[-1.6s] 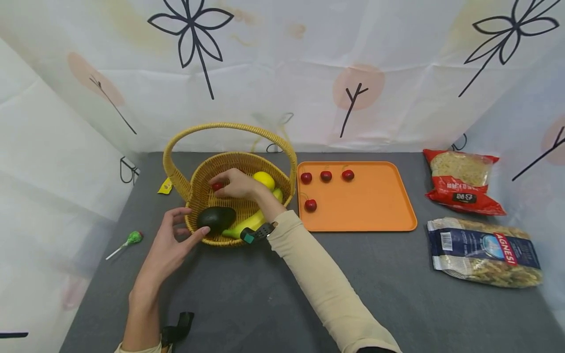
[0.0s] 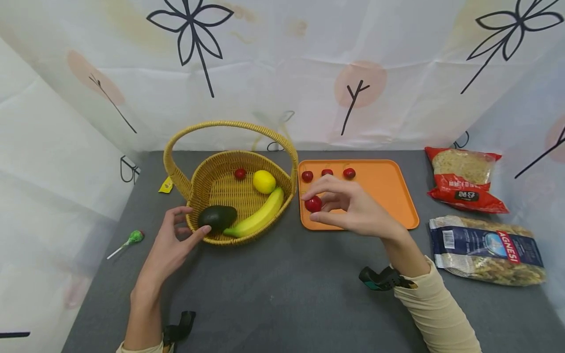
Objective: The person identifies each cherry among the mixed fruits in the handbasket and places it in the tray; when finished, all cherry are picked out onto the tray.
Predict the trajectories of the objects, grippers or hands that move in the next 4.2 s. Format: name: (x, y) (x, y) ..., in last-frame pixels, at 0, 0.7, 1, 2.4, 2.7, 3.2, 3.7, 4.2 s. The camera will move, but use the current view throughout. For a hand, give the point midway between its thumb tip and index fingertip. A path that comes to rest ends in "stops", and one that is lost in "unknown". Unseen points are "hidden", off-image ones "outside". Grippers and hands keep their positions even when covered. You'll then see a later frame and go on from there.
red cherry: (313, 204) (332, 201) stops
right hand: (308, 210) (331, 202) (329, 201) (265, 197) (233, 180) (219, 172) (230, 176) (226, 177)

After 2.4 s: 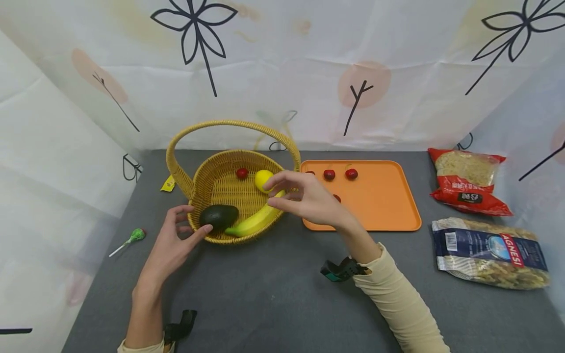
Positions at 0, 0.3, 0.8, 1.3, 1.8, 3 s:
red cherry: (242, 174) (242, 174) hidden hidden hidden (295, 202)
right hand: (267, 197) (236, 180) (221, 172) (232, 176) (228, 176) (292, 205)

